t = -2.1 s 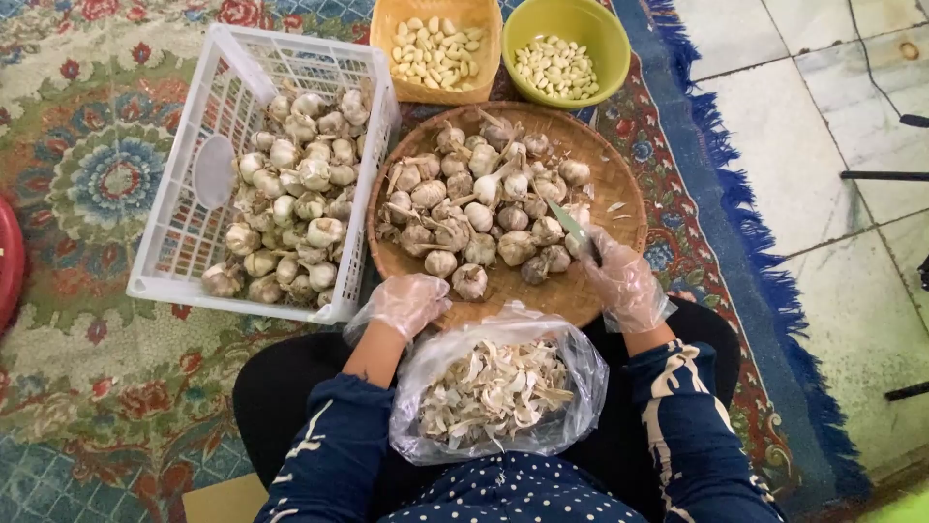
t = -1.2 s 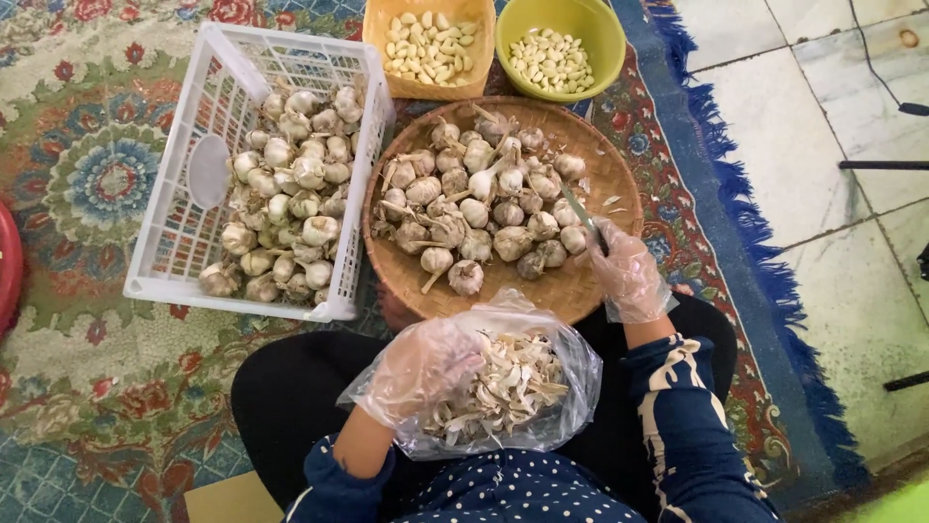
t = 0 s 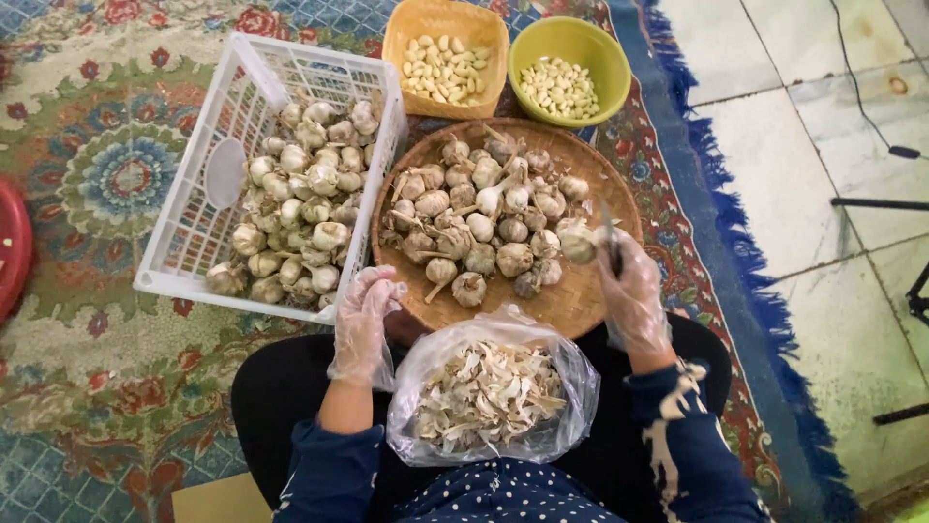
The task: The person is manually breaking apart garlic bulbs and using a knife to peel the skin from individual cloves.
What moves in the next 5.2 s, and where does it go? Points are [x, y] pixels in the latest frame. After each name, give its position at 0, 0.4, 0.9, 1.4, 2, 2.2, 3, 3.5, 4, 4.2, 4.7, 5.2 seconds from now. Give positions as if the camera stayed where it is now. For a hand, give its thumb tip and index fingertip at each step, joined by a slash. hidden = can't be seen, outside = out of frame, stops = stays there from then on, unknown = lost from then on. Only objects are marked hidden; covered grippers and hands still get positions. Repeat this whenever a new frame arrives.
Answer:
small kitchen knife: [610, 235] [558, 355] [565, 353] [582, 324] [592, 320] [596, 315] [759, 335] [499, 362] [501, 370] [506, 373] [535, 348] [548, 347]
garlic bulb: [578, 241] [496, 345] [494, 373] [488, 377] [481, 368] [482, 370] [361, 389] [465, 408] [433, 376] [434, 375] [441, 374] [463, 393]
left hand: [394, 284]/[397, 269] [515, 377]/[508, 311] [516, 405]/[518, 358] [471, 381]/[504, 348] [498, 382]/[500, 335] [491, 387]/[498, 339] [355, 384]/[371, 354] [465, 440]/[471, 376] [428, 382]/[441, 345] [424, 379]/[434, 343] [455, 407]/[441, 334] [479, 438]/[467, 355]
right hand: [592, 250]/[597, 244] [516, 365]/[520, 342] [523, 385]/[523, 382] [544, 362]/[547, 358] [549, 336]/[571, 359] [557, 322]/[585, 358] [706, 346]/[694, 353] [514, 384]/[530, 392] [505, 385]/[512, 386] [505, 388]/[519, 396] [547, 387]/[541, 376] [561, 399]/[541, 366]

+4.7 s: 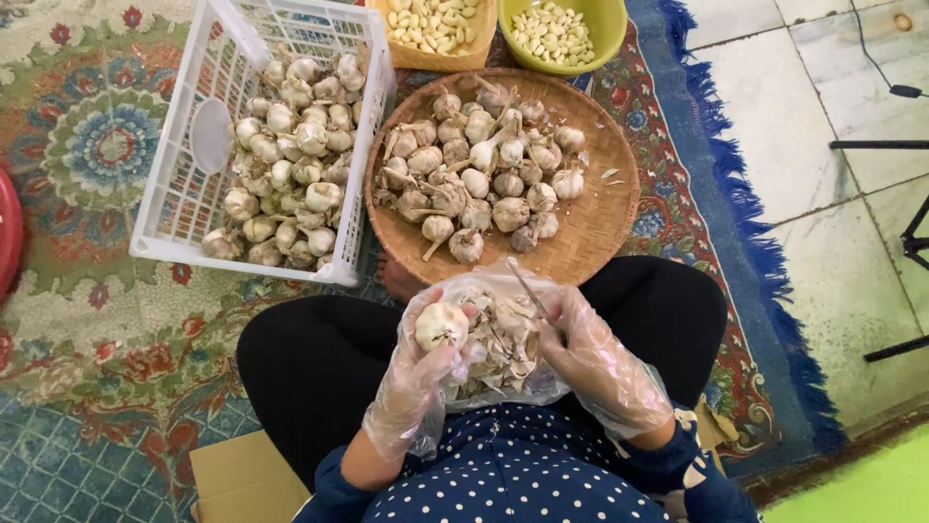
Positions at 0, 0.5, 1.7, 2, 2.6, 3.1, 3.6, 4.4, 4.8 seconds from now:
small kitchen knife: [534, 299] [547, 296] [486, 328] [484, 310] [496, 315] [476, 330] [480, 331] [515, 305] [486, 324]
garlic bulb: [441, 327] [463, 341] [457, 335] [461, 335] [445, 330] [454, 328] stops
left hand: [455, 357]/[441, 288] [480, 381]/[467, 305] [485, 366]/[454, 308] [487, 369]/[459, 308] [431, 336]/[446, 297] [465, 353]/[444, 310] [467, 353]/[443, 312] [445, 341]/[444, 302] [466, 354]/[444, 308]
right hand: [547, 337]/[540, 327] [560, 345]/[541, 315] [493, 370]/[486, 320] [504, 361]/[494, 321] [520, 358]/[512, 345] [503, 372]/[490, 318] [500, 367]/[486, 316] [528, 350]/[519, 311] [508, 373]/[495, 325]

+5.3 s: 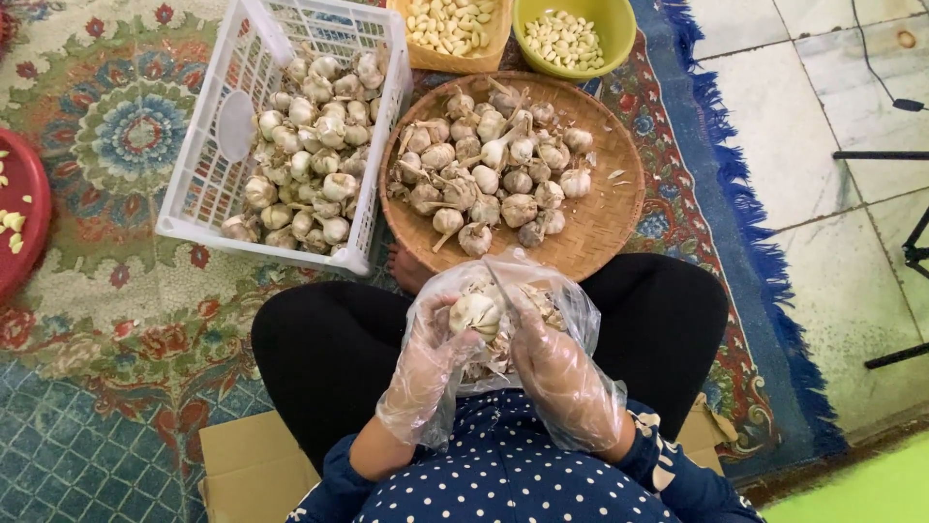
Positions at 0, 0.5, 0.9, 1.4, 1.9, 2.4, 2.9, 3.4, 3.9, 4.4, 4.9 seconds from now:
small kitchen knife: [502, 293] [508, 288] [506, 311] [498, 305] [535, 286] [509, 298] [536, 284] [534, 296] [516, 302] [507, 293] [522, 296]
garlic bulb: [475, 315] [476, 320] [467, 314] [475, 316] [473, 317] [481, 327] [483, 329] [477, 316] [487, 327] [494, 344] [473, 318]
left hand: [474, 341]/[460, 299] [464, 339]/[462, 300] [472, 343]/[450, 298] [481, 343]/[459, 305] [466, 324]/[458, 292] [468, 330]/[466, 294] [464, 322]/[478, 294] [473, 339]/[463, 286] [479, 352]/[479, 299] [499, 380]/[493, 322] [486, 358]/[466, 294]
right hand: [519, 347]/[512, 308] [522, 341]/[518, 299] [522, 350]/[509, 291] [510, 351]/[502, 304] [535, 333]/[534, 286] [516, 340]/[499, 304] [534, 322]/[520, 300] [545, 341]/[534, 280] [525, 349]/[507, 305] [516, 331]/[496, 316] [537, 341]/[526, 329]

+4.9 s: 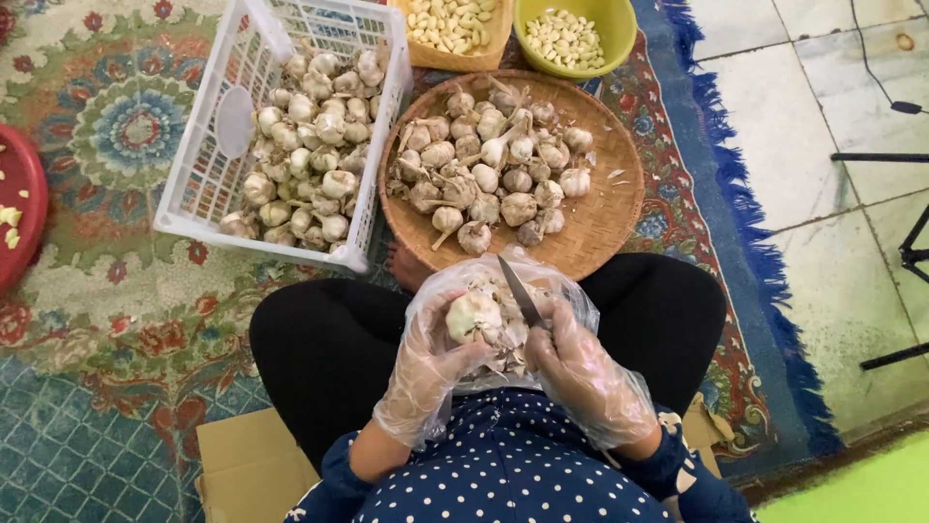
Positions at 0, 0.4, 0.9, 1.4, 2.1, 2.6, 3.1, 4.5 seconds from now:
small kitchen knife: [523, 296] [505, 320] [499, 321] [508, 321] [487, 307] [504, 287] [498, 316] [500, 312]
left hand: [486, 357]/[466, 294] [493, 361]/[470, 295] [496, 365]/[476, 301] [494, 361]/[472, 301] [488, 354]/[477, 313] [501, 343]/[471, 296] [503, 354]/[486, 305] [491, 356]/[475, 308]
right hand: [537, 341]/[526, 329] [530, 364]/[505, 312] [521, 367]/[507, 306] [527, 362]/[507, 305] [506, 351]/[497, 315] [513, 328]/[502, 296] [513, 339]/[492, 292] [503, 351]/[502, 302]

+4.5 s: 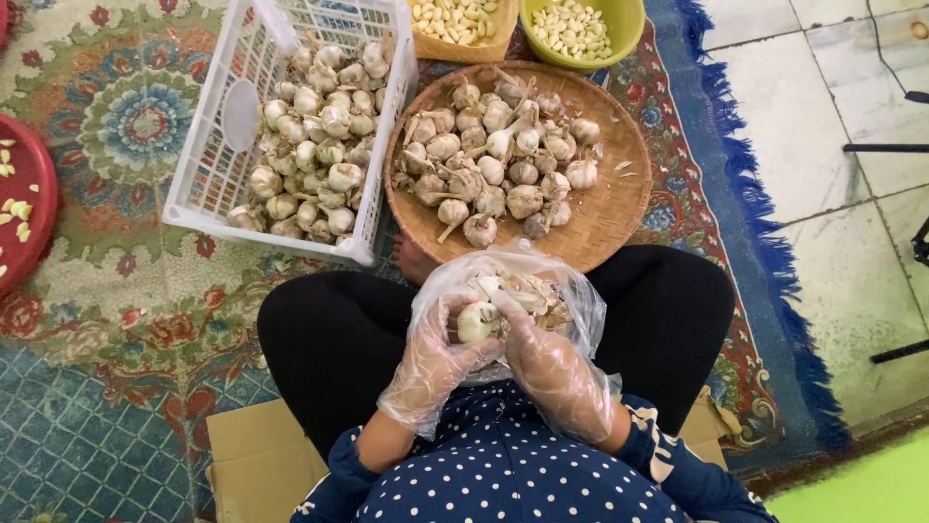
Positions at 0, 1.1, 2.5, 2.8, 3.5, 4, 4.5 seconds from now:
small kitchen knife: [504, 307] [504, 296] [502, 301] [535, 279] [499, 307] [492, 310] [540, 275]
left hand: [495, 351]/[478, 302] [511, 349]/[486, 298] [506, 356]/[498, 303] [499, 354]/[489, 305] [474, 333]/[477, 289] [493, 347]/[481, 307] [495, 350]/[478, 305]
right hand: [507, 345]/[505, 296] [522, 332]/[503, 306] [509, 337]/[513, 314] [520, 328]/[527, 304] [525, 350]/[503, 298] [507, 353]/[494, 315] [532, 316]/[525, 321]

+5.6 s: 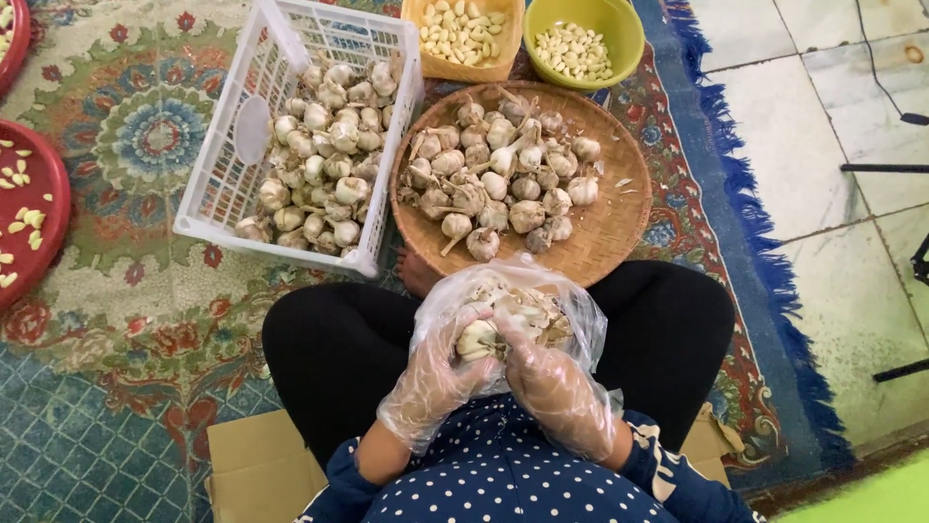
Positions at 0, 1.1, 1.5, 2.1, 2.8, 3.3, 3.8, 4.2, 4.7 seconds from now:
small kitchen knife: [502, 337] [503, 345] [507, 341] [504, 326] [524, 311] [503, 346] [492, 332] [497, 322] [509, 320]
right hand: [515, 366]/[500, 321] [520, 374]/[503, 322] [521, 361]/[508, 313] [514, 365]/[509, 323] [527, 348]/[527, 328] [524, 373]/[506, 326] [510, 370]/[500, 319] [510, 362]/[491, 338] [523, 357]/[512, 311]

